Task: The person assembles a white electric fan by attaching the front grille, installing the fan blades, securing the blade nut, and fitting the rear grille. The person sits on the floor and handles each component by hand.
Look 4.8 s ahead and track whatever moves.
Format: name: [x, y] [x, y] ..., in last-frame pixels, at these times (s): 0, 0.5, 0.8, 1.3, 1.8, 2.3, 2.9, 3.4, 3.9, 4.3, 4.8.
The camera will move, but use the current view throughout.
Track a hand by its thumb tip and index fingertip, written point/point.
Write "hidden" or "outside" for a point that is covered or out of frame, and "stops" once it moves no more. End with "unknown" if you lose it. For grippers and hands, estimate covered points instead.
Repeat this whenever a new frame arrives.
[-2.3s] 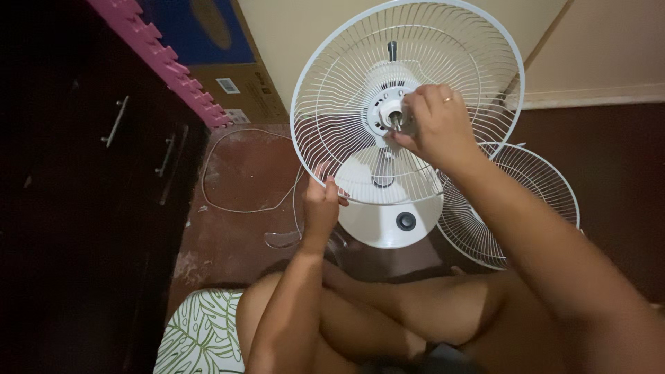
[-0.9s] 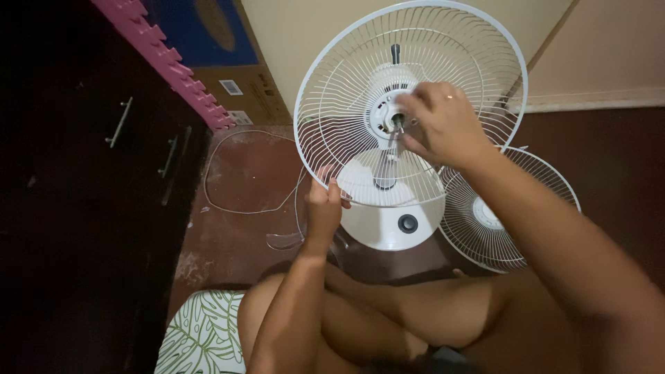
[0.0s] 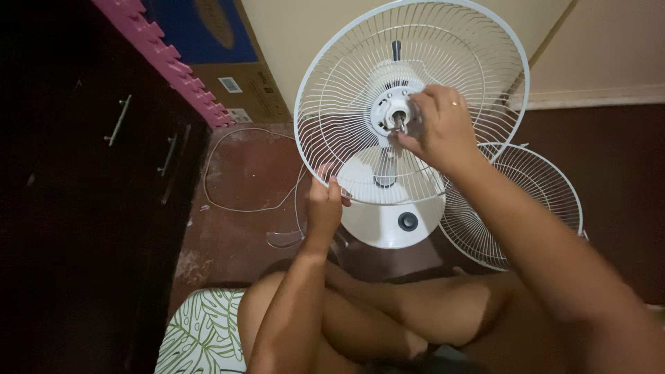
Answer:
right hand: [398, 140]/[408, 101] [392, 137]/[393, 109] [395, 136]/[394, 106] [390, 136]/[391, 111] [399, 138]/[411, 104] [391, 134]/[395, 105] [388, 134]/[395, 109] [399, 139]/[415, 109] [385, 130]/[391, 107] [395, 138]/[414, 110] [393, 133]/[390, 106]

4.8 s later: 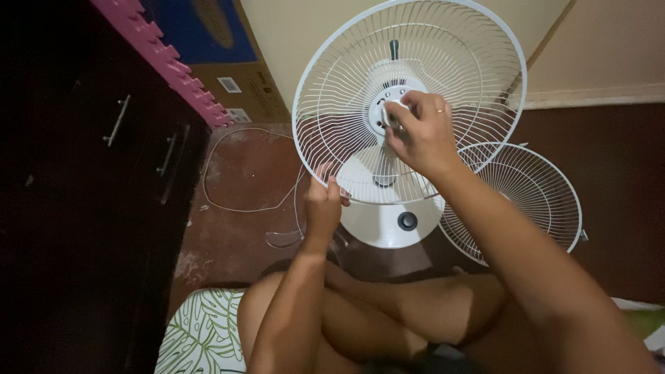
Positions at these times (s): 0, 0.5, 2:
right hand: [392, 134]/[389, 107] [393, 141]/[414, 113] [386, 135]/[400, 100]

